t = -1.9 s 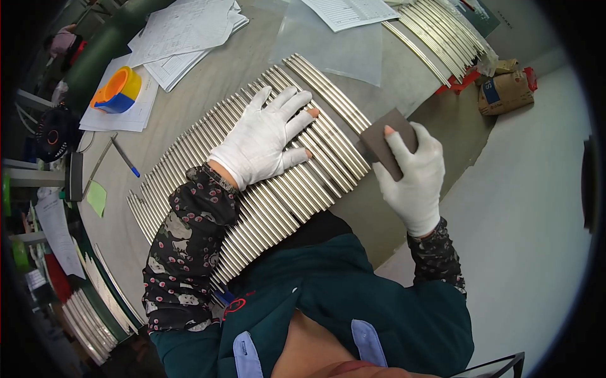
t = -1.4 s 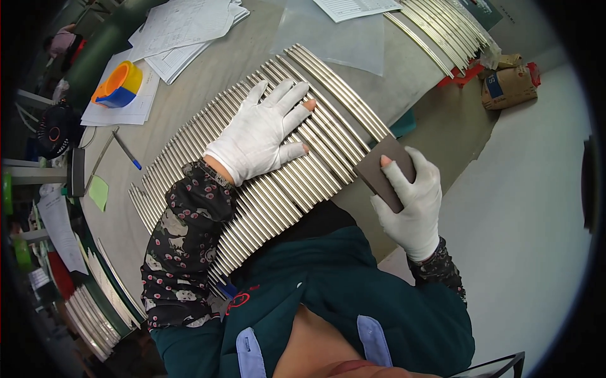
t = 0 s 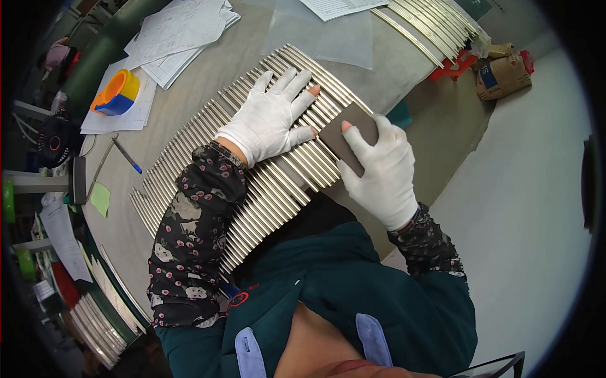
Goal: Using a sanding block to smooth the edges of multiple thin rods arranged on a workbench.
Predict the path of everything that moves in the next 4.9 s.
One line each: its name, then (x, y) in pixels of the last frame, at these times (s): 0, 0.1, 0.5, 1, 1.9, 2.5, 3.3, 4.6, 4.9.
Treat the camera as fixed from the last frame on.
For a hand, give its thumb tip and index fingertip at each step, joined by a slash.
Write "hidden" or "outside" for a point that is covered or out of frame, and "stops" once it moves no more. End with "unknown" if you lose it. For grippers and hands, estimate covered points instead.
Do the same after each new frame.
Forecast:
dark brown sanding block: (349, 138) (384, 174) (363, 141) (372, 151) (376, 164) (371, 187) (356, 165) (337, 155) (364, 178)
row of thin metal rods: (260, 165) (261, 166) (261, 165) (261, 167) (259, 167) (260, 169) (254, 171) (250, 176) (250, 178)
left hand: (315, 135)/(313, 88) (315, 135)/(312, 86) (317, 134)/(314, 85) (318, 133)/(314, 85) (316, 134)/(312, 85) (260, 141)/(254, 88) (277, 161)/(277, 109) stops
right hand: (353, 168)/(356, 133) (377, 191)/(378, 157) (361, 166)/(365, 131) (373, 173)/(374, 137) (371, 183)/(371, 149) (366, 210)/(371, 177) (348, 187)/(350, 151) (344, 189)/(338, 152) (364, 207)/(364, 173)

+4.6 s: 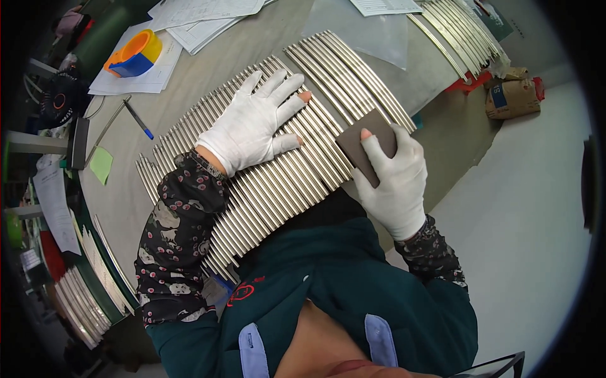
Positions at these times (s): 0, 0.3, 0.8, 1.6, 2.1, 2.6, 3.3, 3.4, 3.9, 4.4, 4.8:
dark brown sanding block: (366, 146) (390, 171) (370, 160) (359, 149) (419, 172) (417, 161) (406, 117) (414, 126) (435, 167) (425, 158) (425, 167)
row of thin metal rods: (275, 154) (274, 156) (274, 158) (274, 153) (287, 139) (291, 137) (290, 136) (290, 136) (289, 139) (285, 145) (285, 144)
left hand: (304, 145)/(308, 91) (304, 146)/(308, 91) (305, 147)/(308, 92) (301, 153)/(301, 95) (341, 127)/(334, 74) (349, 118)/(343, 66) (360, 127)/(360, 79) (360, 127)/(360, 79) (358, 126)/(358, 77) (266, 155)/(262, 97) (302, 108)/(297, 58)
right hand: (368, 180)/(370, 142) (385, 201)/(393, 166) (360, 180)/(363, 142) (361, 177)/(365, 140) (410, 189)/(423, 159) (406, 182)/(420, 153) (401, 141)/(407, 108) (405, 144)/(411, 111) (426, 183)/(436, 154) (417, 177)/(428, 148) (417, 186)/(429, 156)

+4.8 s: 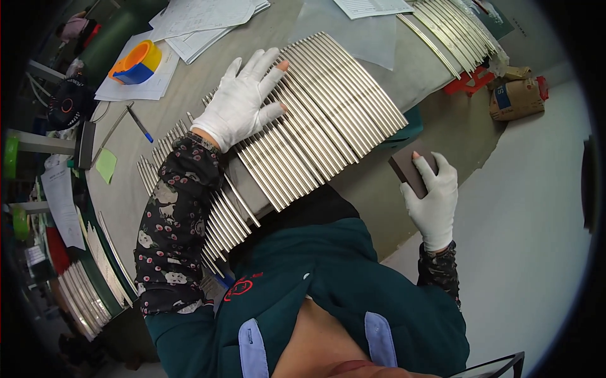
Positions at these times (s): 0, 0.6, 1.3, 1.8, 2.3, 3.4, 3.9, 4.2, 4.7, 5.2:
dark brown sanding block: (413, 167) (396, 172) (372, 180) (373, 179) (387, 144) hidden hidden (402, 55) (390, 53) (364, 63)
row of thin metal rods: (275, 146) (273, 145) (273, 145) (273, 145) (264, 143) (240, 156) stops
left hand: (287, 111)/(283, 64) (274, 96)/(267, 61) (273, 98)/(268, 63) (274, 98)/(268, 64) (275, 123)/(267, 77) (195, 239)/(169, 213) (197, 246)/(169, 218) (192, 252)/(169, 226) unknown

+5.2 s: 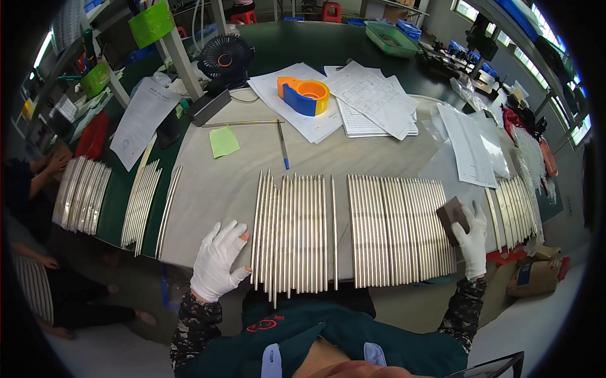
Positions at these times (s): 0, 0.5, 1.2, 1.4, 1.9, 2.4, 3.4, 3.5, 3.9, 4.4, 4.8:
row of thin metal rods: (346, 232) (346, 232) (346, 232) (346, 232) (346, 232) (346, 232) (346, 232) (346, 232) (346, 232) (353, 234) (358, 236)
right hand: (454, 227)/(463, 205) (401, 166)/(401, 147) (395, 154)/(404, 139) (399, 150)/(406, 131) (399, 150)/(408, 128) (393, 142)/(402, 120) (324, 136)/(315, 130) (323, 134)/(315, 128) (380, 156)/(374, 137) (449, 237)/(470, 213) (453, 226)/(468, 207)

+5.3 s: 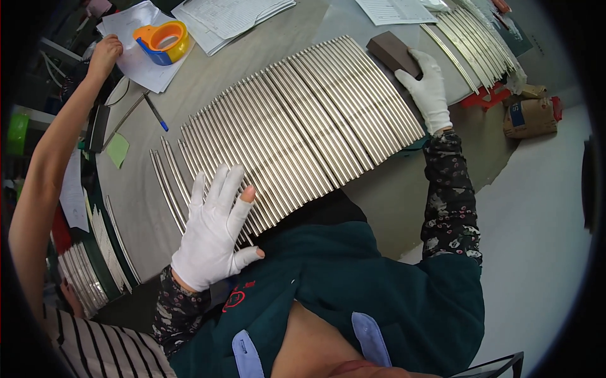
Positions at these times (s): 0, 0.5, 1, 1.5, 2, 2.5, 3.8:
dark brown sanding block: (394, 57) (394, 56) (396, 58) (394, 56) (394, 56) (401, 58) (183, 99)
row of thin metal rods: (293, 138) (287, 140) (283, 138) (286, 134) (287, 137) (276, 140) (275, 137)
left hand: (271, 256)/(257, 184) (269, 249)/(265, 199) (261, 257)/(254, 210) (246, 249)/(224, 190) (250, 271)/(238, 220) (255, 257)/(245, 213) (281, 236)/(264, 195)
right hand: (396, 72)/(409, 50) (402, 71)/(411, 50) (403, 75)/(413, 52) (396, 77)/(411, 53) (398, 77)/(412, 53) (408, 74)/(416, 51) (218, 83)/(217, 71)

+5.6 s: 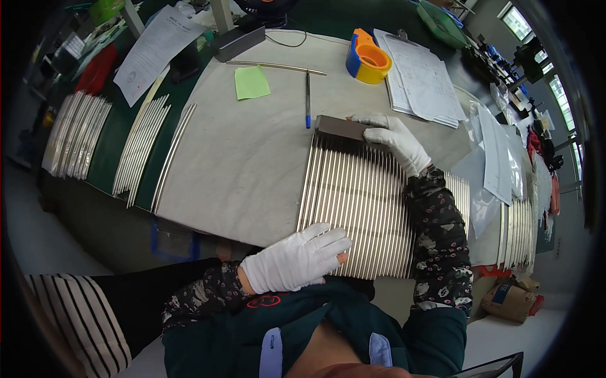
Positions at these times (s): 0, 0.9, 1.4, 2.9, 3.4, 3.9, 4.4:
dark brown sanding block: (343, 131) (399, 154) (410, 153) (474, 184) stops
row of thin metal rods: (383, 214) (384, 212) (382, 215) (400, 218) stops
left hand: (319, 285)/(342, 259) (354, 286)/(382, 262) (354, 284)/(382, 260) (331, 258)/(352, 218) (327, 262)/(344, 218) stops
right hand: (361, 138)/(348, 126) (421, 161)/(403, 144) (434, 165)/(415, 146) (473, 199)/(485, 185) (470, 201)/(485, 188) (465, 203)/(481, 185) (479, 192)/(490, 179)

